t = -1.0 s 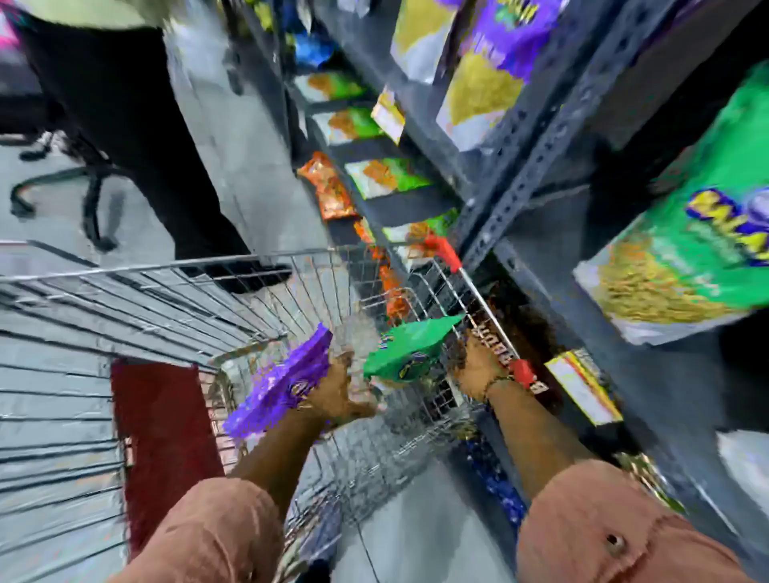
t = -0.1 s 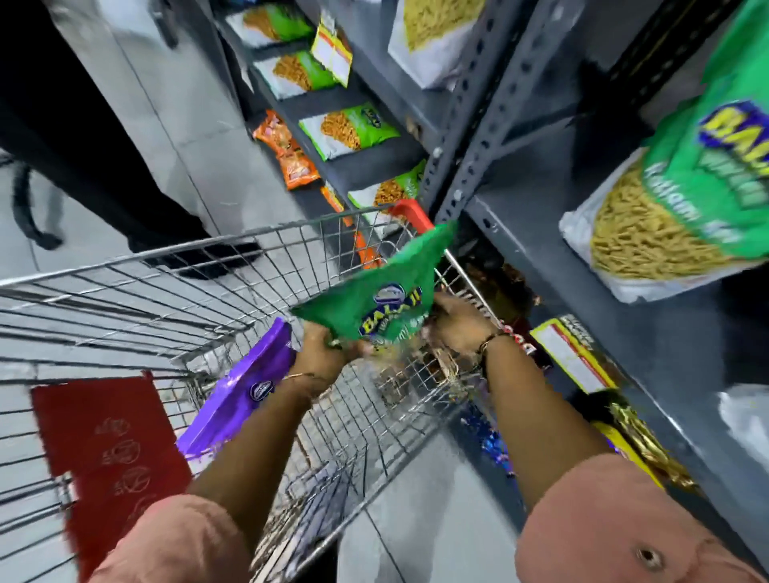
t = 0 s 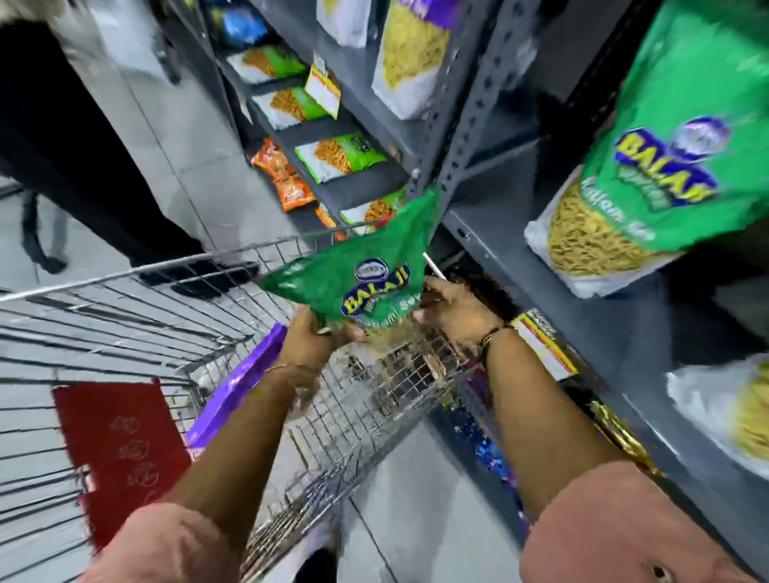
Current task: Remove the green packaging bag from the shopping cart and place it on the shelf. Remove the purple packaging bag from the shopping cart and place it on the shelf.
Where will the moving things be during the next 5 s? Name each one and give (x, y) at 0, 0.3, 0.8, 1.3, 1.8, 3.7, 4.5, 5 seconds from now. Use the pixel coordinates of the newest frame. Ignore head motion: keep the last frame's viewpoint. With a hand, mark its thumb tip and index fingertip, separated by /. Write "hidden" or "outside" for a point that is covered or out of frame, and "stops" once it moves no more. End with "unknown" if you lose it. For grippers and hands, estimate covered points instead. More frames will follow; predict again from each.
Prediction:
green Balaji Ratlami Sev bag: (367, 279) (428, 90) hidden hidden hidden hidden hidden hidden
purple Balaji Aloo Sev bag: (238, 391) (238, 391) hidden hidden hidden (275, 378) outside hidden
left hand: (354, 337)/(340, 310) (398, 255)/(378, 203) unknown
right hand: (414, 312)/(413, 288) (549, 244)/(545, 190) unknown

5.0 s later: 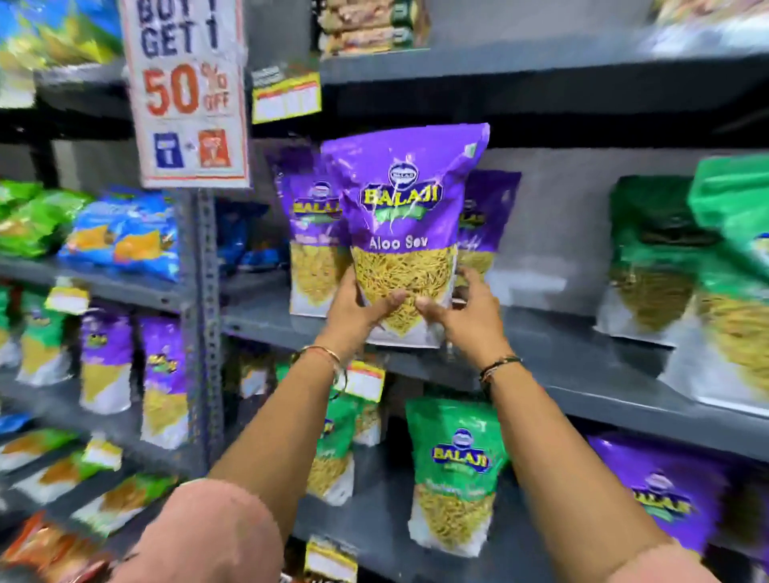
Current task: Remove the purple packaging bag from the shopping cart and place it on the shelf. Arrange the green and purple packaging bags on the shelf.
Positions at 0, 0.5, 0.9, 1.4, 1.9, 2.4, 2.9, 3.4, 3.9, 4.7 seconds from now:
green Balaji Ratlami Sev bag: (735, 282) (735, 282) (735, 282) (757, 273) (723, 266) (724, 266) (721, 267) (735, 276) stops
purple Balaji Aloo Sev bag: (404, 231) (427, 253) (419, 255) (419, 255) (419, 255) (419, 255) (419, 255) (419, 255) (427, 252) (451, 249)
left hand: (398, 299)/(379, 269) (429, 289)/(379, 251) (680, 285)/(627, 232) outside/(761, 288) outside/(728, 282) outside/(720, 290) outside/(713, 291) (651, 315)/(589, 268) (345, 281)/(275, 250) (345, 300)/(291, 256)
right hand: (413, 304)/(441, 273) (445, 312)/(474, 285) (728, 301)/(739, 268) outside outside outside outside outside (390, 303)/(459, 261) (400, 311)/(466, 266)

